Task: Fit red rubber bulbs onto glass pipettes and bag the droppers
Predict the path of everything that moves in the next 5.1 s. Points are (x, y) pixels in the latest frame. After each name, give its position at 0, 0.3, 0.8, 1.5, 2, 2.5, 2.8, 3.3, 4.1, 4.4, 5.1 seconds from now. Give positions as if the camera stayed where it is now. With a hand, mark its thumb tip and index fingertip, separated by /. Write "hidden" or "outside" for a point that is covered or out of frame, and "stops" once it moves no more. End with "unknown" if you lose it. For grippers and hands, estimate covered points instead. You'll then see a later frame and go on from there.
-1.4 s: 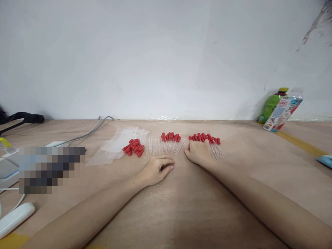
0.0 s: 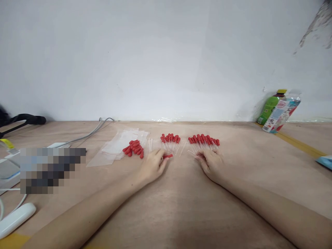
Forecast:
red rubber bulb: (168, 156) (171, 163) (173, 160) (174, 164) (172, 164) (173, 165) (174, 165) (211, 139) hidden hidden hidden
glass pipette: (194, 155) (191, 157) (185, 161) (184, 164) (184, 164) (184, 165) (184, 165) (217, 146) hidden hidden hidden
glass pipette: hidden hidden hidden hidden hidden hidden hidden hidden hidden (187, 146) (197, 153)
left hand: (166, 157)/(167, 156) (173, 164)/(175, 165) (176, 162)/(178, 162) (178, 167)/(179, 167) (177, 166)/(178, 166) (178, 168)/(179, 167) (177, 168)/(179, 164) (174, 167)/(178, 164) (175, 168)/(179, 164) (174, 168)/(179, 164) (142, 153)/(145, 152)
right hand: (197, 157)/(198, 156) (195, 159)/(192, 158) (190, 164)/(186, 162) (188, 165)/(182, 163) (191, 164)/(188, 165) (189, 166)/(187, 168) (188, 166)/(189, 169) (211, 141)/(214, 148) (189, 143)/(193, 148) (191, 144)/(193, 146) (201, 153)/(203, 156)

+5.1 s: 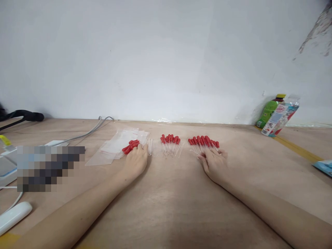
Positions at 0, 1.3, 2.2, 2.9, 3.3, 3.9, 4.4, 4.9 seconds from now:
red rubber bulb: hidden (172, 162) (174, 168) (180, 160) (215, 135) (214, 139) hidden hidden
glass pipette: (197, 154) (184, 164) (186, 169) (191, 163) (220, 141) hidden hidden hidden
glass pipette: hidden hidden hidden hidden hidden hidden (185, 148) (192, 154)
left hand: (141, 153)/(145, 152) (175, 164)/(177, 163) (178, 171)/(179, 171) (173, 169)/(177, 160) (172, 169)/(178, 166) (172, 169)/(178, 166) (170, 165)/(172, 163) (141, 148)/(139, 148)
right hand: (201, 155)/(203, 158) (190, 168)/(186, 167) (189, 169)/(187, 171) (193, 162)/(192, 167) (217, 141)/(219, 146) (212, 142)/(215, 146) (185, 148)/(189, 151) (196, 155)/(197, 157)

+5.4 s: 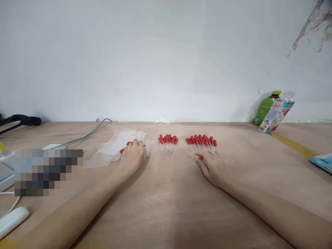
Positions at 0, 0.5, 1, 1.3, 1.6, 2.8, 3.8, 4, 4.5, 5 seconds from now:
red rubber bulb: hidden (172, 163) (173, 167) (174, 169) (173, 168) (180, 160) hidden hidden hidden hidden
glass pipette: (193, 156) (184, 162) (183, 168) (184, 168) (184, 168) (191, 163) hidden hidden hidden hidden
glass pipette: hidden hidden hidden hidden hidden hidden (180, 146) (179, 146) (184, 154) (193, 158)
left hand: (139, 150)/(142, 149) (174, 165)/(174, 165) (174, 168)/(175, 169) (176, 170)/(177, 171) (177, 171)/(178, 170) (171, 170)/(174, 163) (171, 169)/(177, 165) (171, 169)/(177, 165) (156, 155)/(155, 153) (137, 150)/(137, 151)
right hand: (199, 159)/(196, 157) (191, 165)/(187, 163) (190, 170)/(184, 169) (190, 169)/(185, 169) (190, 169)/(186, 170) (192, 162)/(192, 166) (181, 144)/(184, 147) (178, 145)/(182, 147) (189, 155)/(191, 157) (201, 161)/(200, 161)

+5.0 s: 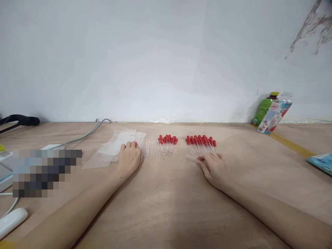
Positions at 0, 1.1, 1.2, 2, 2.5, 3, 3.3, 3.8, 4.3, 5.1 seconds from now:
red rubber bulb: hidden (171, 163) (171, 164) (172, 166) (172, 165) (172, 164) (172, 165) (183, 145) (191, 138) hidden
glass pipette: (193, 158) (182, 163) (182, 164) (183, 167) (182, 165) (182, 164) (182, 165) (193, 150) hidden hidden
left hand: (137, 151)/(136, 152) (173, 165)/(174, 165) (173, 166)/(173, 166) (176, 169)/(176, 168) (175, 168)/(178, 166) (176, 167)/(177, 166) (177, 167)/(178, 166) (171, 167)/(175, 159) (172, 168)/(177, 166) (170, 166)/(174, 165)
right hand: (200, 161)/(199, 161) (187, 166)/(183, 165) (186, 167)/(182, 166) (188, 168)/(184, 168) (188, 167)/(181, 165) (184, 166)/(178, 165) (182, 166)/(176, 166) (192, 149)/(191, 151) (192, 142)/(196, 146) (183, 146)/(185, 146)

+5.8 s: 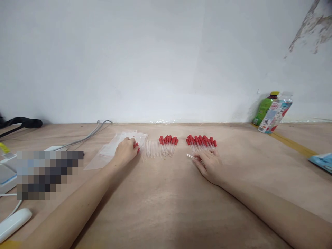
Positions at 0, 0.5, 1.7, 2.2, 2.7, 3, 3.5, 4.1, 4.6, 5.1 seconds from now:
red rubber bulb: hidden hidden (173, 162) (173, 164) (171, 165) (171, 166) (171, 165) (184, 140) (185, 141) hidden
glass pipette: (192, 158) (193, 158) (183, 163) (183, 164) (182, 164) (182, 166) (182, 165) (190, 148) (190, 147) hidden
bunch of assembled red droppers: (168, 144) (168, 144) (168, 144) (168, 144) (168, 144) (168, 144) (168, 144) (168, 144) (170, 144) (176, 144)
left hand: (136, 145)/(135, 147) (137, 149)/(139, 148) (176, 163)/(177, 164) (176, 165)/(177, 165) (175, 166)/(177, 166) (175, 168)/(177, 168) (175, 167)/(176, 167) (172, 158)/(170, 149) (181, 157)/(177, 146) (188, 160)/(187, 149)
right hand: (195, 160)/(195, 159) (195, 159)/(192, 156) (186, 164)/(180, 162) (186, 165)/(180, 163) (189, 165)/(184, 164) (187, 166)/(184, 167) (184, 165)/(186, 170) (190, 146)/(193, 151) (189, 144)/(192, 149) (186, 143)/(190, 149)

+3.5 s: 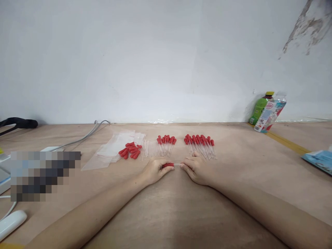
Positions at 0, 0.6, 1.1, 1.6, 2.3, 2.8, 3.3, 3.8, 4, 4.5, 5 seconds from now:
red rubber bulb: (169, 165) (182, 140) (183, 140) hidden hidden hidden hidden hidden hidden hidden hidden
glass pipette: (179, 165) (187, 147) (188, 147) hidden hidden hidden hidden hidden hidden hidden hidden
red rubber bulb: hidden hidden hidden hidden hidden hidden hidden hidden (148, 145) (149, 140) (165, 157)
glass pipette: hidden hidden hidden hidden hidden (163, 149) (173, 153) (180, 164) (180, 163) (182, 161) (184, 158)
bunch of assembled red droppers: (166, 144) (166, 144) (168, 144) (174, 143) stops
pile of red rubber bulbs: (130, 151) (130, 151) (130, 151) (130, 151) (130, 151) (131, 148) (140, 147) stops
stack of clear plastic bags: (114, 149) (114, 149) (114, 149) (114, 149) (114, 149) (115, 148) (124, 145) stops
left hand: (173, 167)/(174, 166) (170, 158)/(168, 148) (178, 156)/(175, 146) (186, 160)/(185, 149) (158, 149)/(159, 145) (140, 143)/(139, 143) (150, 143)/(151, 143) (147, 147)/(151, 145) (149, 146)/(151, 145) (150, 143)/(151, 140) (168, 158)/(166, 158)
right hand: (182, 165)/(184, 169) (188, 145)/(191, 151) (187, 144)/(189, 149) (184, 143)/(187, 149) (173, 150)/(175, 153) (165, 148)/(167, 149) (178, 155)/(180, 159) (189, 166)/(187, 166) (184, 167)/(182, 165) (188, 162)/(186, 163) (189, 160)/(183, 157)

